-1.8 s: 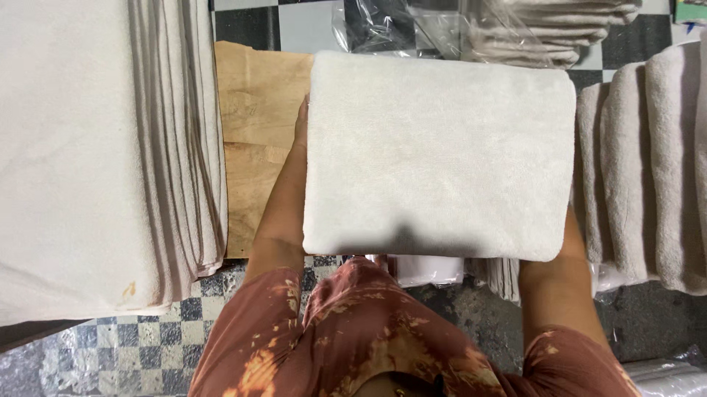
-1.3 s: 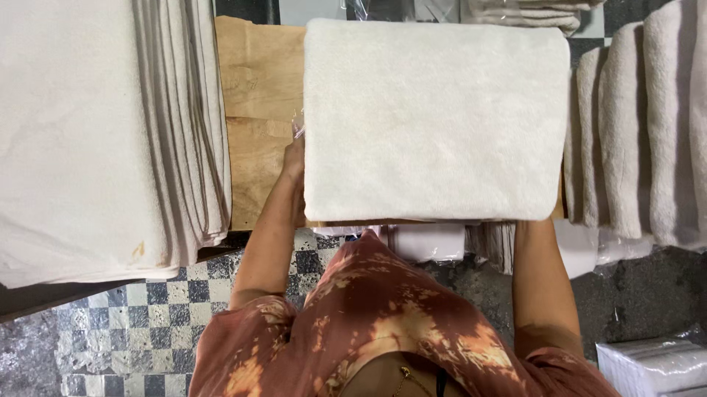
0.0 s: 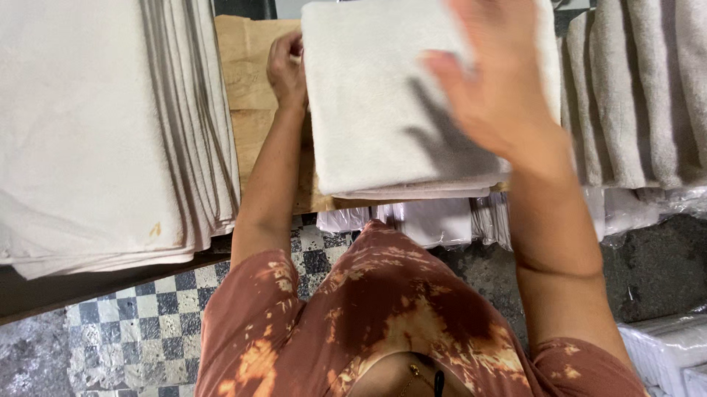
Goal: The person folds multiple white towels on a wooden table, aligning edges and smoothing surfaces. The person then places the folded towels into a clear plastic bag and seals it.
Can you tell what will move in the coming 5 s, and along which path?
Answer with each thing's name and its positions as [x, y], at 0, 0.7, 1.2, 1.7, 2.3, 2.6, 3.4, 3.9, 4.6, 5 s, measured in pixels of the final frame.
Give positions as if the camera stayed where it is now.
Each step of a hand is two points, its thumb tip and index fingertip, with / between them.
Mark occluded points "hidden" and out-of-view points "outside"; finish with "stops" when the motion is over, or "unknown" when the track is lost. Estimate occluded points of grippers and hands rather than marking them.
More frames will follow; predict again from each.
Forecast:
stack of folded white towels: [425, 97] [445, 94] [433, 82] [431, 100] [438, 103] [434, 104] [426, 106] [436, 110] [446, 111] [445, 112]
clear plastic bag: hidden [361, 21] [320, 11] [343, 5] outside [386, 6] [427, 22] [429, 44] [434, 77] [439, 64]
left hand: [307, 45]/[301, 40] [347, 31]/[348, 38] [379, 12]/[377, 15] unknown
right hand: [434, 65]/outside [339, 92]/[353, 53] [396, 92]/[409, 40] [427, 106]/[456, 44] [460, 112]/[482, 64] [480, 107]/[524, 49] [485, 110]/[519, 59] [384, 154]/[409, 98] [382, 176]/[374, 122] [385, 228]/[386, 222]

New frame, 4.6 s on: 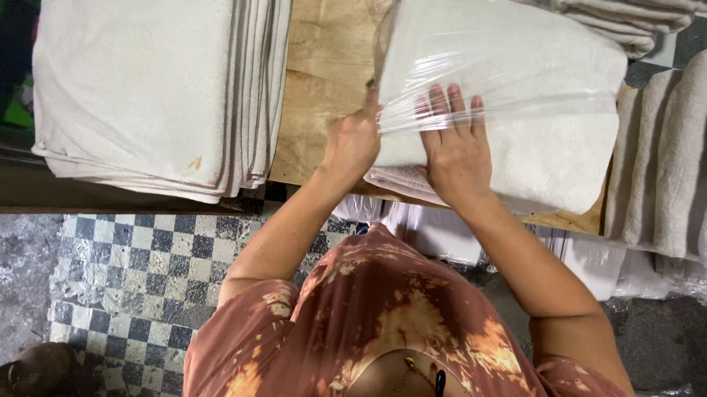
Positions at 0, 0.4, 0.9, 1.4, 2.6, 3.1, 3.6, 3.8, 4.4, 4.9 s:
stack of folded white towels: [495, 105] [493, 106] [494, 113] [474, 119] [482, 71] [482, 71] [456, 74] [447, 72] [482, 61] [533, 62]
clear plastic bag: [492, 66] [500, 54] [502, 56] [488, 73] [502, 44] [479, 44] [466, 52] [462, 51] [495, 41] [586, 43]
left hand: [368, 116]/[369, 81] [357, 113]/[365, 94] [365, 121]/[375, 124] [366, 184]/[363, 180] [578, 154]/[596, 137] [466, 197]/[462, 192] [455, 170]/[470, 182] [453, 167]/[469, 177] [468, 174]/[474, 187] [504, 41]/outside
right hand: [413, 157]/[421, 98] [402, 210]/[404, 204] [382, 193]/[374, 188] [386, 190]/[381, 191] [569, 126]/[582, 120] [556, 125]/[554, 109] [520, 114]/[511, 110] [512, 145]/[502, 142] [525, 179]/[525, 173] [541, 57]/[551, 47]

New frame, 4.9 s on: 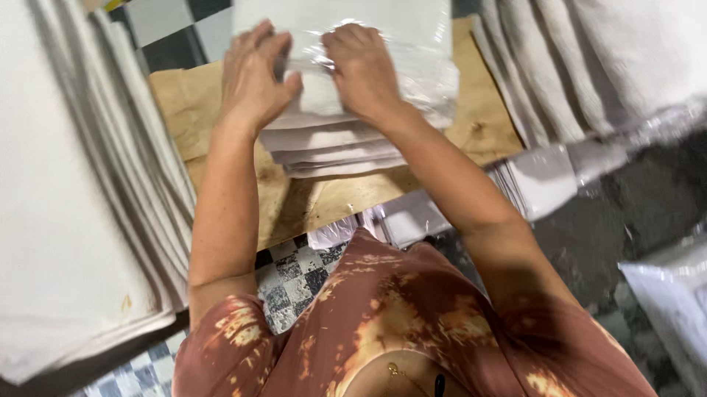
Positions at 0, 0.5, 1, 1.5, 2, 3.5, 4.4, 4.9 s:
stack of folded white towels: [348, 66] [354, 74] [407, 71] [393, 78] [363, 85] [348, 93] [345, 70] [355, 64]
clear plastic bag: [353, 42] [355, 70] [401, 85] [397, 104] [375, 104] [371, 120] [375, 108] [375, 103]
left hand: [291, 75]/[281, 38] [260, 114]/[248, 89] [315, 177]/[314, 153] [360, 258]/[359, 231] [442, 142]/[473, 87] [415, 232]/[437, 161] [452, 237]/[471, 213] [359, 185]/[353, 133]
right hand: [328, 70]/[329, 59] [346, 144]/[348, 143] [341, 167]/[339, 171] [362, 174]/[363, 177] [485, 110]/[485, 105] [463, 180]/[419, 161] [306, 152]/[318, 104] [330, 152]/[332, 116]

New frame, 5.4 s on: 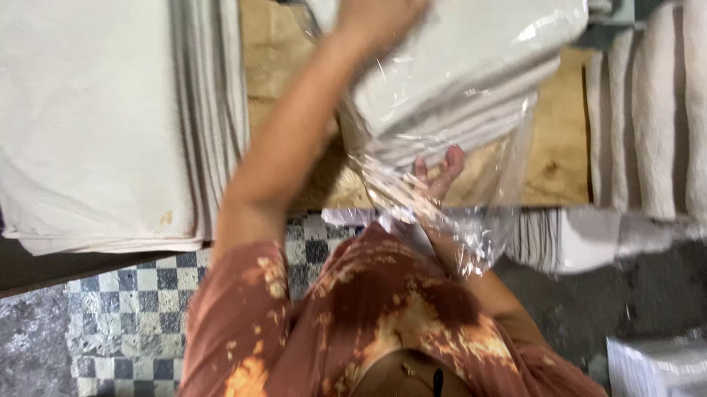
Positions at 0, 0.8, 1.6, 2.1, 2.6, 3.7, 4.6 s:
stack of folded white towels: [453, 55] [438, 89] [446, 123] [434, 117] [427, 109] [446, 108] [426, 96]
clear plastic bag: [453, 94] [442, 108] [454, 141] [440, 136] [440, 131] [446, 126] [437, 117]
right hand: [425, 152]/[447, 144] [457, 157]/[454, 155] [472, 190]/[465, 186] [456, 192]/[451, 188] [457, 187]/[453, 183] [434, 183]/[432, 179] [486, 123]/[489, 116]

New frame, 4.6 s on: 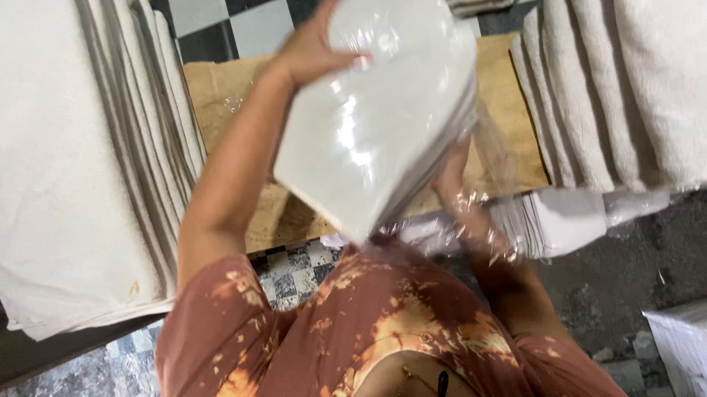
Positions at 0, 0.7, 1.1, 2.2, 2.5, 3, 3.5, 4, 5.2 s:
stack of folded white towels: [376, 116] [352, 132] [348, 126] [337, 133] [333, 137] [367, 124] [406, 111] [386, 117] [389, 94]
clear plastic bag: [392, 132] [374, 143] [369, 136] [373, 139] [374, 140] [397, 131] [437, 118] [417, 126] [415, 108]
left hand: [365, 63]/[341, 5] [340, 76]/[309, 25] [334, 68]/[311, 48] unknown
right hand: [446, 126]/[450, 117] [502, 154]/[495, 146] [465, 146]/[473, 137] [436, 251]/[439, 238] [407, 213]/[424, 189] [415, 179]/[431, 173] [437, 191]/[427, 195] [409, 195]/[394, 195] [387, 200]/[369, 209]

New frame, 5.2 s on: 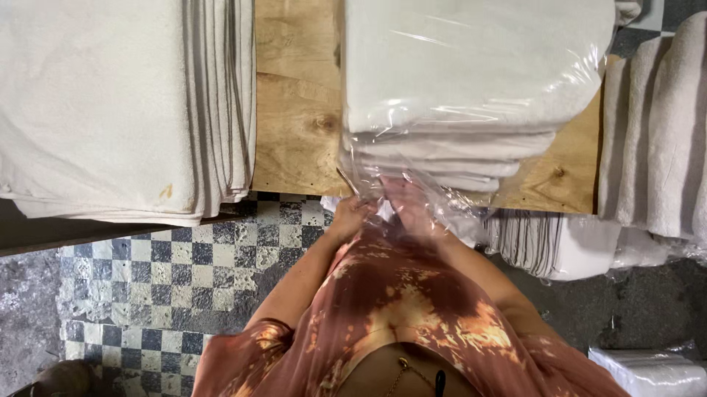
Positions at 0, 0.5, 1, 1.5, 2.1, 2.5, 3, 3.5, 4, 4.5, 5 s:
stack of folded white towels: [470, 72] [441, 34] [436, 15] outside [402, 13] [423, 15] [396, 14] [442, 28] [430, 93] [438, 92] [422, 92]
clear plastic bag: [464, 99] [430, 84] [430, 79] [408, 68] [407, 77] [426, 81] [411, 97] [436, 111] [426, 138] [428, 133] [413, 129]
left hand: [370, 209]/[376, 203] [366, 238]/[370, 237] [356, 143]/[335, 131] [476, 98]/[499, 79] [519, 205]/[518, 209] [523, 240]/[538, 243] [261, 110]/[258, 97] [328, 77]/[345, 83] [282, 102]/[295, 91] [389, 118]/[377, 44] [338, 102]/[351, 105]
right hand: [414, 180]/[392, 184] [404, 119]/[393, 121] [416, 102]/[404, 107] [432, 120]/[435, 113] [416, 103]/[453, 107] [426, 108]/[461, 98] [588, 265]/[584, 271] [545, 41]/[518, 40] [605, 115]/[567, 108] [563, 83]/[524, 70] [499, 95]/[474, 95]

